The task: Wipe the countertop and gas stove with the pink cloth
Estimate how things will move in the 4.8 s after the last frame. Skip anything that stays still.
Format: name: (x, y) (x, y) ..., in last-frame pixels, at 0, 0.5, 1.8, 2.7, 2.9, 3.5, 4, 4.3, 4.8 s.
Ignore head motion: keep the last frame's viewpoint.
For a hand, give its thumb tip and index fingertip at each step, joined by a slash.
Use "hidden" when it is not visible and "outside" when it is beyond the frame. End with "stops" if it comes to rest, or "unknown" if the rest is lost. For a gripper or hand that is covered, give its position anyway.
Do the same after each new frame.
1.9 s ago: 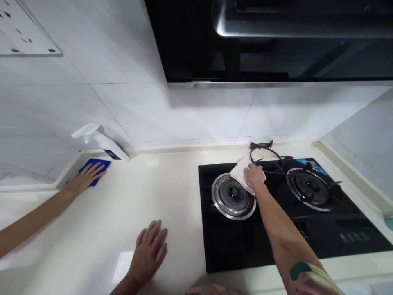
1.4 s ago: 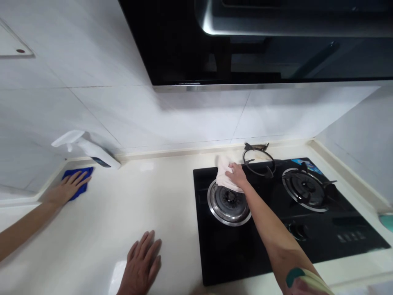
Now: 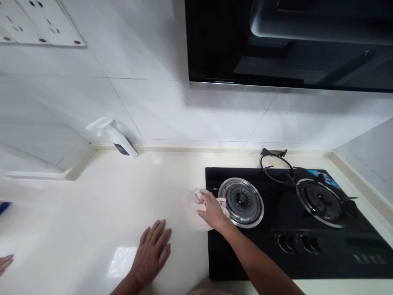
pink cloth: (206, 210) (247, 160) (197, 164) (214, 170) (208, 181) (213, 242) (283, 284) (268, 261) (219, 286)
right hand: (198, 209)/(199, 201) (247, 157)/(250, 153) (189, 163)/(191, 157) (209, 170)/(210, 164) (203, 184)/(203, 177) (208, 254)/(210, 240) outside/(290, 284) (258, 259)/(265, 248) outside/(224, 285)

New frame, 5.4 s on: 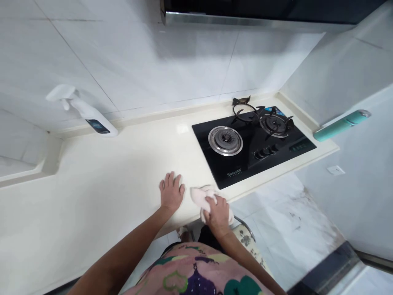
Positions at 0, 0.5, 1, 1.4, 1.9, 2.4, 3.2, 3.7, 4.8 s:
pink cloth: (209, 202) (202, 183) (200, 169) (189, 141) (167, 139) (173, 194) (189, 190) (183, 196) (162, 135)
left hand: (181, 185)/(180, 176) (154, 187)/(154, 179) (153, 188)/(154, 180) (152, 190)/(153, 182) (150, 191)/(150, 181) (150, 189)/(149, 179) (192, 199)/(193, 188) (194, 211)/(191, 192) (171, 135)/(165, 127)
right hand: (207, 210)/(205, 199) (213, 178)/(213, 168) (193, 179)/(194, 169) (183, 144)/(185, 138) (163, 147)/(161, 141) (168, 207)/(165, 195) (204, 165)/(201, 162) (208, 172)/(205, 163) (205, 171)/(205, 165)

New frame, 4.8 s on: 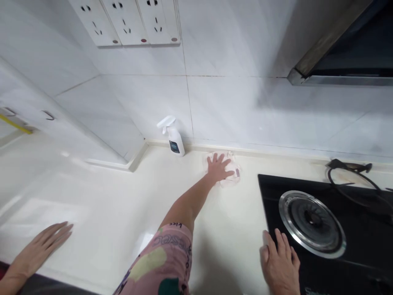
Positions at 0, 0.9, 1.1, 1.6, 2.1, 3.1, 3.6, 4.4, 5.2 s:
pink cloth: (222, 168) (221, 241) (196, 256) (189, 220) (125, 283) (186, 180) (227, 177) (238, 286) outside
left hand: (233, 172)/(229, 160) (234, 260)/(234, 237) (205, 269)/(205, 246) (202, 232)/(197, 211) (141, 287)/(134, 262) (198, 181)/(190, 168) (240, 182)/(234, 167) outside outside
right hand: (266, 248)/(265, 233) (269, 248)/(268, 234) (269, 248)/(269, 234) (270, 249)/(270, 235) (271, 252)/(270, 236) (267, 248)/(265, 233) (267, 243)/(267, 228) (273, 244)/(267, 231) (274, 242)/(267, 230)

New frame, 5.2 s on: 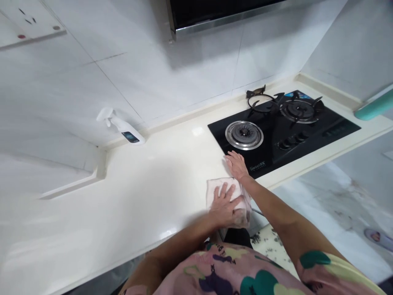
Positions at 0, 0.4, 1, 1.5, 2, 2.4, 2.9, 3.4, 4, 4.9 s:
pink cloth: (227, 202) (215, 206) (144, 241) (202, 209) (209, 204) (219, 203) (282, 178) (287, 160) (241, 166) (218, 136)
left hand: (241, 212)/(242, 195) (219, 221)/(229, 209) (148, 256)/(145, 236) (212, 228)/(207, 202) (194, 212)/(199, 204) (191, 203)/(191, 194) (190, 201)/(190, 193) (190, 202)/(190, 193) (189, 202)/(188, 194) (189, 205)/(190, 195)
right hand: (228, 159)/(224, 157) (229, 165)/(224, 159) (230, 167)/(226, 161) (229, 172)/(223, 166) (198, 226)/(195, 201) (213, 224)/(208, 205) (279, 184)/(274, 177) (291, 156)/(290, 150) (229, 173)/(225, 164) (209, 137)/(206, 133)

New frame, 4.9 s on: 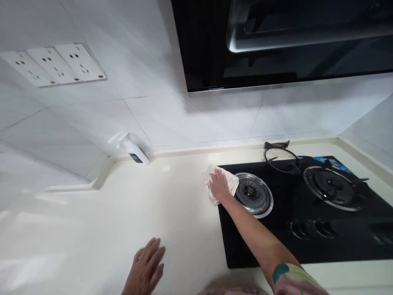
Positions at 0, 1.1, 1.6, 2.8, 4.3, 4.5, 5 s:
pink cloth: (221, 184) (235, 168) (249, 168) (298, 195) (222, 175) (221, 179) (241, 230)
left hand: (159, 263)/(165, 249) (159, 264)/(165, 248) (165, 258)/(168, 243) (177, 243)/(171, 235) stops
right hand: (210, 182)/(210, 175) (229, 167)/(229, 162) (245, 165)/(244, 160) (295, 195)/(297, 186) (217, 173)/(219, 169) (216, 179)/(217, 173) (240, 236)/(239, 224)

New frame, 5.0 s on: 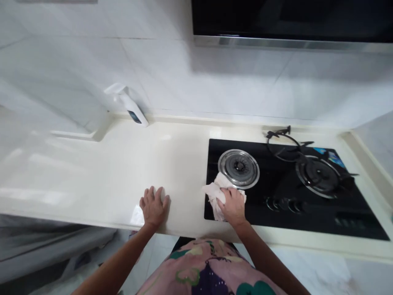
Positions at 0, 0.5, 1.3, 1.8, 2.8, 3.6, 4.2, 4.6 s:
pink cloth: (221, 195) (309, 257) (256, 185) (279, 169) (278, 171) (255, 180) (330, 239) (299, 190)
left hand: (165, 197)/(161, 189) (167, 196)/(164, 187) (183, 184)/(181, 177) (184, 184)/(181, 177) stops
right hand: (220, 199)/(221, 190) (319, 258)/(322, 262) (258, 187)/(253, 177) (278, 172)/(275, 163) (284, 180)/(274, 168) (251, 189)/(252, 177) (333, 248)/(334, 240) (310, 198)/(299, 184)

